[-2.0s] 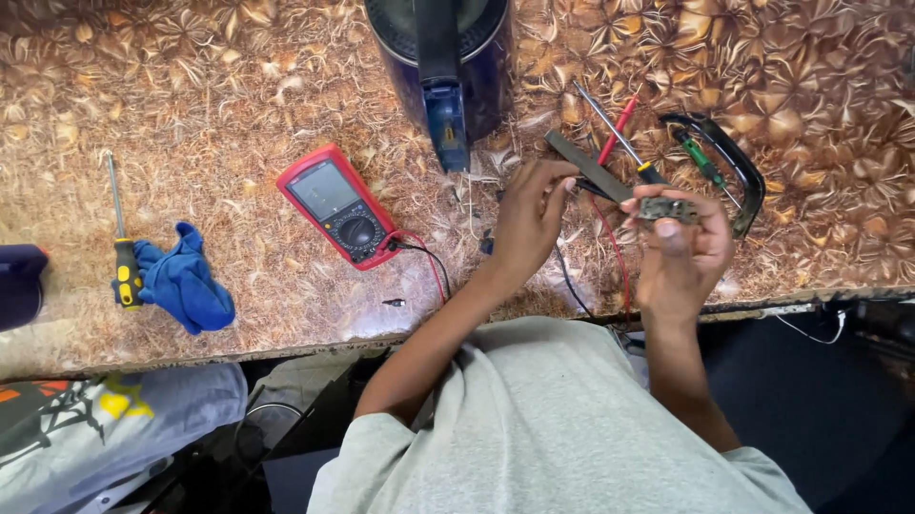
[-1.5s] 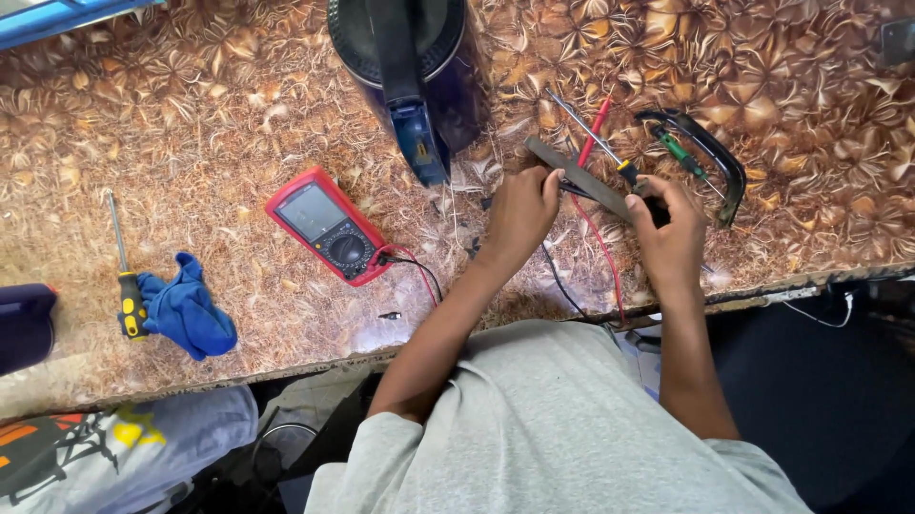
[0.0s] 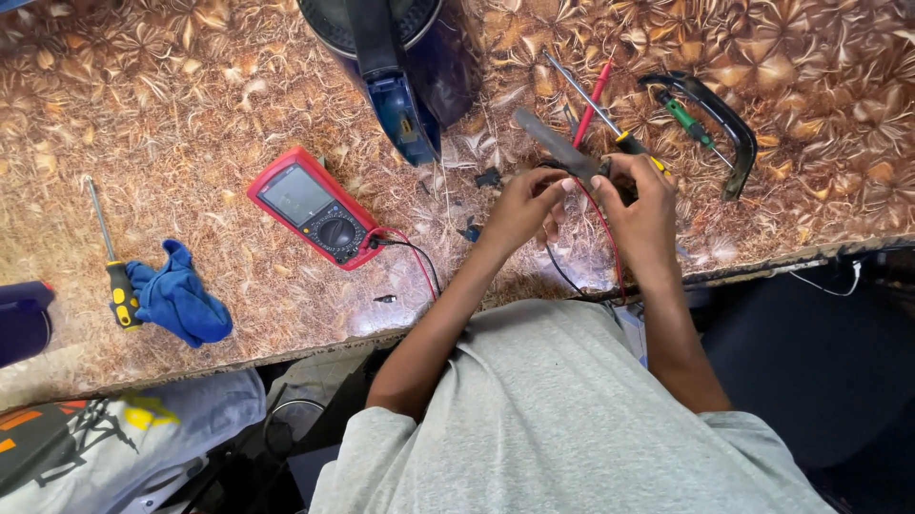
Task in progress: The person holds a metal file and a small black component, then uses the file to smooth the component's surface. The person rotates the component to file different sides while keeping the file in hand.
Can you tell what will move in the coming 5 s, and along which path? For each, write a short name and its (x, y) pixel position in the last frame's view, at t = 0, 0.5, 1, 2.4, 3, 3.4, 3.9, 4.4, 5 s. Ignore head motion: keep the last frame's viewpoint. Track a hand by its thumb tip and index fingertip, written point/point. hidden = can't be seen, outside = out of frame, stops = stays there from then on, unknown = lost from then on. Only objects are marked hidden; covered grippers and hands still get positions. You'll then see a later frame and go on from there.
flat metal file: (588, 174) (569, 181) (519, 207) (495, 326) (493, 324) (468, 305) (451, 263) (441, 262) (435, 263)
small black switch component: (619, 183) (589, 172) (637, 214) (522, 248) (534, 249) (541, 249) (521, 269) (494, 285) (494, 284)
left hand: (565, 183)/(566, 178) (557, 164)/(558, 178) (507, 147)/(522, 168) (494, 231)/(501, 178) (486, 227)/(489, 176) (458, 221)/(453, 155) (432, 209)/(402, 146) (425, 215)/(380, 152) (428, 216)/(370, 159)
right hand: (597, 181)/(604, 169) (579, 179)/(580, 157) (650, 228)/(620, 190) (522, 263)/(528, 239) (528, 256)/(540, 234) (557, 266)/(552, 202) (539, 273)/(532, 235) (509, 296)/(509, 264) (509, 292)/(515, 273)

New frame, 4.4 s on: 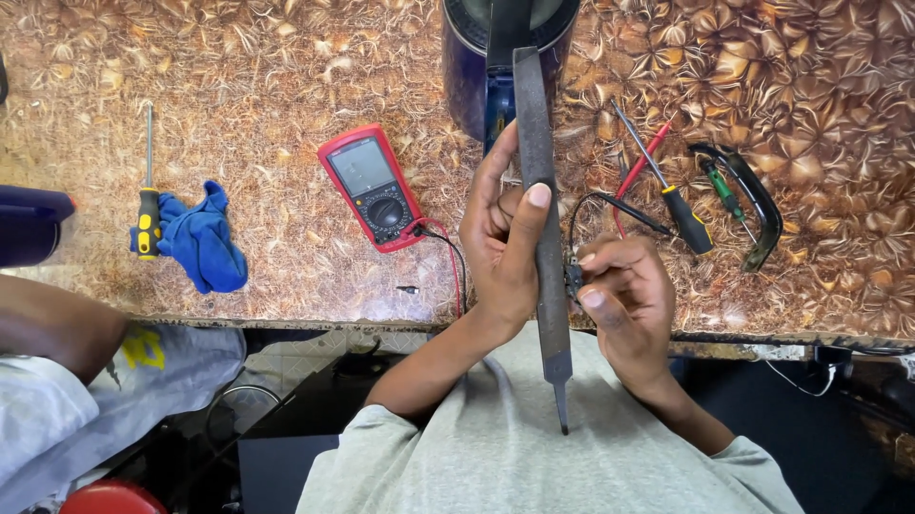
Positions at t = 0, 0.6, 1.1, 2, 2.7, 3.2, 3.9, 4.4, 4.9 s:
flat metal file: (546, 240) (544, 238) (541, 256) (549, 315) (548, 312) (546, 307) (551, 306) (543, 293) (521, 277)
small black switch component: (573, 278) (577, 276) (582, 275) (575, 317) (575, 310) (566, 303) (580, 299) (580, 293) (557, 299)
left hand: (536, 197)/(506, 135) (540, 199)/(501, 137) (531, 191)/(505, 131) (549, 224)/(541, 166) (544, 225)/(533, 165) (536, 217)/(518, 158) (541, 217)/(523, 158) (525, 212)/(502, 152) (493, 212)/(452, 147)
right hand: (588, 290)/(590, 263) (593, 285)/(596, 271) (591, 299)/(593, 251) (579, 319)/(575, 321) (592, 331)/(575, 323) (566, 333)/(575, 317) (582, 325)/(595, 325) (580, 318)/(592, 312) (566, 327)/(569, 314)

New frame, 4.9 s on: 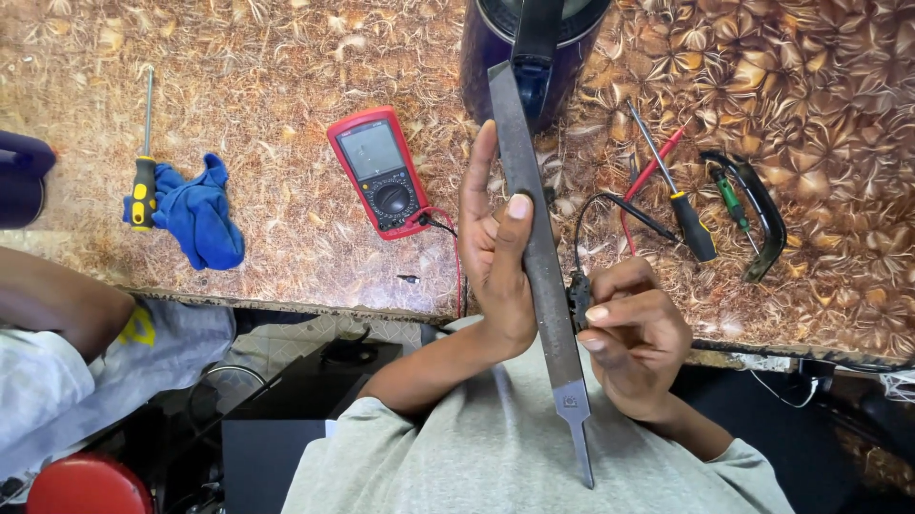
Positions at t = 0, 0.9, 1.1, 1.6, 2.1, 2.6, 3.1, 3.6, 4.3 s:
flat metal file: (543, 274) (551, 276) (548, 278) (554, 281) (551, 282) (559, 287) stops
small black switch component: (579, 298) (583, 288) (582, 300) (584, 290) (584, 302) (587, 290) (588, 292) (587, 308) (584, 276)
left hand: (521, 205)/(480, 136) (530, 210)/(488, 139) (525, 207)/(480, 137) (533, 212)/(493, 139) (528, 203)/(492, 130) (537, 207)/(505, 133) (539, 209)/(502, 134) (537, 212)/(497, 136) (542, 208)/(505, 135)
right hand: (586, 328)/(590, 314) (585, 318)/(596, 308) (583, 333)/(593, 324) (586, 321)/(595, 308) (586, 337)/(598, 330) (589, 323)/(606, 318) (592, 325)/(600, 314) (593, 341)/(601, 325) (591, 308)/(599, 294)

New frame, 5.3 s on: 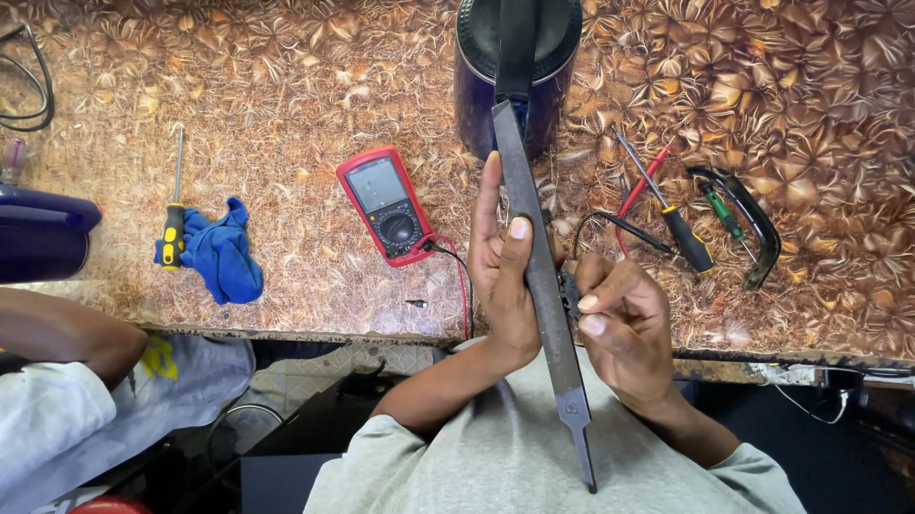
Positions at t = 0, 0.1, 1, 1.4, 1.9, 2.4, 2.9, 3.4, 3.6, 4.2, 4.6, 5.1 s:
flat metal file: (548, 297) (546, 297) (545, 299) (545, 296) (544, 292) (541, 290) (538, 287) (540, 285) (538, 284) (538, 282) stops
small black switch component: (569, 293) (569, 293) (568, 286) (570, 289) (568, 293) (567, 295) (567, 299) (571, 310) (565, 302) (567, 304) (565, 310) (568, 313)
left hand: (521, 228)/(488, 165) (521, 228)/(488, 165) (522, 227)/(485, 162) (521, 224)/(488, 160) (518, 224)/(480, 166) (510, 231)/(474, 173) (515, 226)/(475, 166) (519, 221)/(473, 163) stops
right hand: (585, 324)/(590, 309) (583, 325)/(587, 306) (576, 316)/(581, 308) (583, 319)/(588, 302) (586, 320)/(579, 274) (594, 310)/(573, 274) (580, 332)/(573, 283) (581, 336)/(567, 299) (578, 333)/(565, 314) (576, 336)/(575, 329) (578, 338)/(575, 326) (582, 339)/(574, 317)

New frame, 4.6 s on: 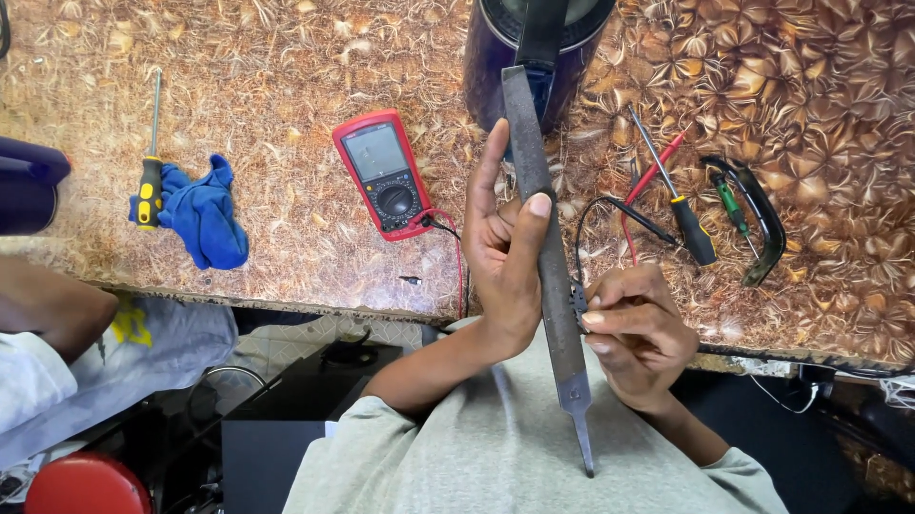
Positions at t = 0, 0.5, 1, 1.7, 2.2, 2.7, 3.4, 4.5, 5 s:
flat metal file: (553, 271) (550, 269) (551, 269) (548, 265) (544, 255) (564, 227) (669, 198) (558, 263) (557, 263)
small black switch component: (579, 304) (581, 307) (585, 307) (585, 322) (599, 303) (586, 265) (591, 266) (489, 188) (489, 174)
left hand: (540, 203)/(492, 135) (535, 202)/(487, 134) (537, 204)/(489, 136) (532, 201)/(482, 133) (521, 198)/(482, 131) (561, 235)/(563, 204) (584, 252)/(610, 216) (505, 204)/(481, 186) (480, 199)/(477, 176)
right hand: (591, 334)/(588, 321) (593, 335)/(588, 312) (584, 338)/(583, 309) (588, 337)/(582, 313) (613, 322)/(606, 293) (602, 255)/(580, 233) (605, 249)/(564, 241) (582, 311)/(581, 257) (585, 316)/(590, 267)

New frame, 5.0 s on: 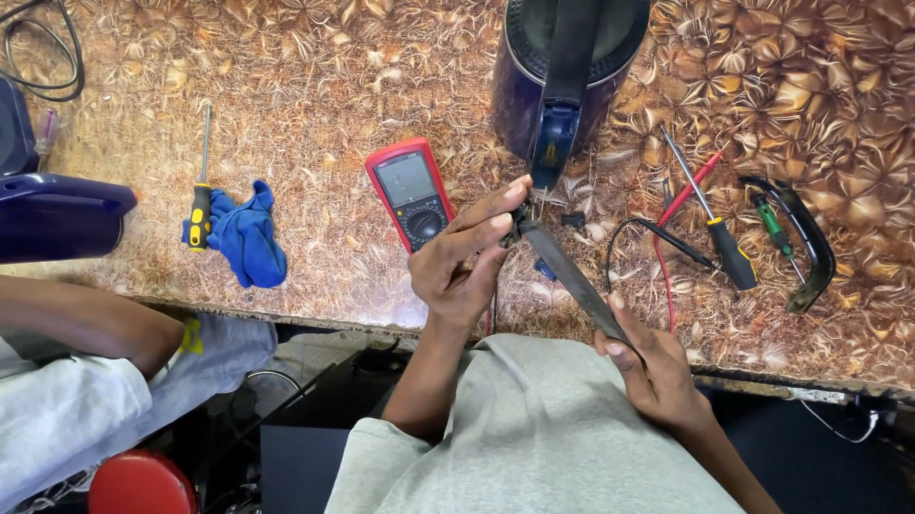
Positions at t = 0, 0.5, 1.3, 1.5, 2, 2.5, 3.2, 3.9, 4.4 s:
flat metal file: (586, 297) (587, 298) (637, 313) (607, 329) (594, 326) (597, 323) (598, 326) (601, 308) (599, 304)
small black switch component: (516, 224) (515, 216) (526, 253) (532, 258) (525, 260) (533, 252) (526, 233) (541, 220) (526, 212)
left hand: (507, 246)/(505, 228) (509, 242)/(500, 225) (513, 268)/(513, 244) (519, 281)/(521, 253) (504, 282)/(515, 259) (520, 266)/(525, 253) (519, 251)/(517, 245) (538, 256)/(533, 228) (528, 246)/(517, 220)
right hand: (615, 350)/(620, 303) (613, 354)/(617, 303) (607, 345)/(606, 347) (609, 363)/(624, 314) (609, 368)/(622, 324) (608, 368)/(621, 319) (616, 372)/(612, 308) (618, 361)/(623, 295) (616, 358)/(621, 294)

